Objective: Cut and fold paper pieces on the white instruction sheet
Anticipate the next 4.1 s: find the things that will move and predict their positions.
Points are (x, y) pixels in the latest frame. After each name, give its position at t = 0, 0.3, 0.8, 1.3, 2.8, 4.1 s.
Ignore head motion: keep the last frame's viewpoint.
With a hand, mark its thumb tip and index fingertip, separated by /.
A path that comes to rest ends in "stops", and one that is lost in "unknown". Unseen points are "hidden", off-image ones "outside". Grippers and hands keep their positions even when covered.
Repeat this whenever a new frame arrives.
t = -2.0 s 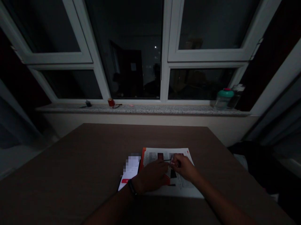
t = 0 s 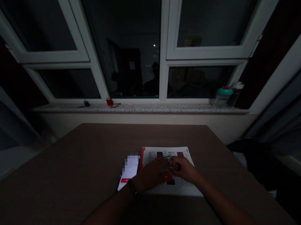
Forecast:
left hand: (166, 176)/(172, 166) (165, 176)/(171, 165) (165, 175)/(171, 165) (162, 171)/(170, 166) (166, 175)/(173, 169) (168, 181)/(170, 172)
right hand: (172, 170)/(174, 169) (173, 166)/(175, 167) (172, 167)/(175, 168) (172, 171)/(175, 170) (171, 166)/(173, 167) (175, 159)/(176, 160)

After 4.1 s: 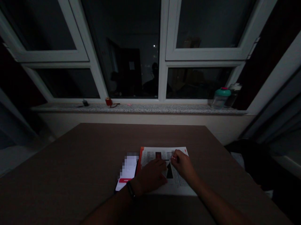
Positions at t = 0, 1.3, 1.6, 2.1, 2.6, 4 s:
left hand: (166, 181)/(168, 172) (160, 172)/(163, 166) (162, 170)/(162, 169) (162, 166)/(162, 164) (165, 171)/(167, 167) (162, 173)/(169, 168)
right hand: (173, 159)/(175, 160) (170, 173)/(165, 168) (169, 169)/(167, 168) (170, 163)/(167, 162) (169, 165)/(164, 161) (168, 168)/(163, 160)

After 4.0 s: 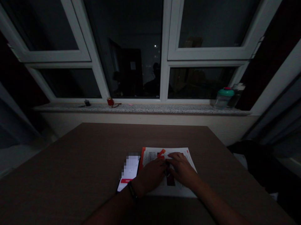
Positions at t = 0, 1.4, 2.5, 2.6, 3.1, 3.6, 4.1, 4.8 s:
right hand: (170, 168)/(164, 161) (170, 172)/(165, 160) (169, 174)/(165, 160) (169, 175)/(165, 160) (171, 171)/(165, 160) (171, 172)/(165, 160) (171, 171)/(164, 160) (170, 173)/(165, 159)

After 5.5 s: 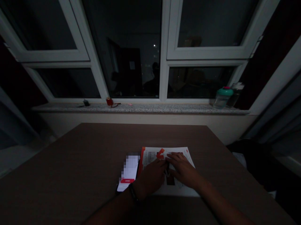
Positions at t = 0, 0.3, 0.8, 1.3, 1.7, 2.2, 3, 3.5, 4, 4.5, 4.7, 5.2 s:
left hand: (163, 174)/(171, 166) (166, 176)/(170, 170) (167, 180)/(169, 171) (167, 179)/(169, 171) (166, 180)/(169, 173) (166, 177)/(167, 173) (165, 176)/(167, 174) (164, 177)/(169, 169) (165, 176)/(170, 167) (163, 173)/(169, 169) stops
right hand: (171, 172)/(165, 159) (169, 168)/(164, 162) (170, 168)/(165, 160) (171, 166)/(167, 159) (170, 164)/(168, 160) (172, 161)/(170, 159) (178, 158)/(173, 156) (180, 159)/(179, 161) (170, 162)/(172, 163) (170, 166)/(172, 165) (169, 170)/(172, 169) (169, 167)/(172, 168)

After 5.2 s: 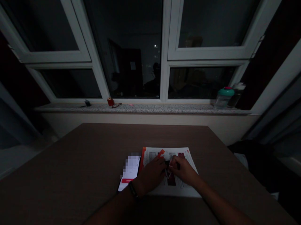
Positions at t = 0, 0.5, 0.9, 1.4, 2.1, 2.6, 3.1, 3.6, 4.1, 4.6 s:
left hand: (165, 173)/(170, 171) (164, 172)/(168, 171) (164, 173)/(170, 170) (165, 173)/(170, 169) (164, 173)/(170, 166) (167, 174)/(171, 166) (169, 175)/(171, 166) (168, 174)/(170, 167) (170, 178)/(170, 169) (167, 178)/(169, 170)
right hand: (169, 168)/(173, 168) (169, 176)/(173, 176) (170, 170)/(172, 170) (170, 168)/(173, 168) (172, 171)/(163, 163) (171, 171)/(163, 161) (171, 171)/(162, 162) (171, 170)/(163, 163) (172, 170)/(164, 162) (172, 173)/(172, 171)

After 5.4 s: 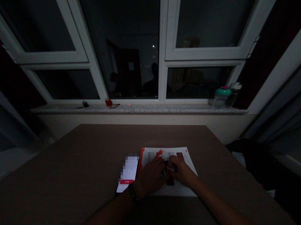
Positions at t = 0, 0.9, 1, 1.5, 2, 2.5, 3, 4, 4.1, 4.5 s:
right hand: (171, 170)/(171, 169) (171, 163)/(173, 164) (172, 162)/(174, 163) (171, 165)/(173, 166) (171, 164)/(174, 166) (174, 159)/(172, 162) (171, 165)/(171, 167) (175, 157)/(176, 160) (172, 163)/(173, 166) (171, 165)/(169, 170)

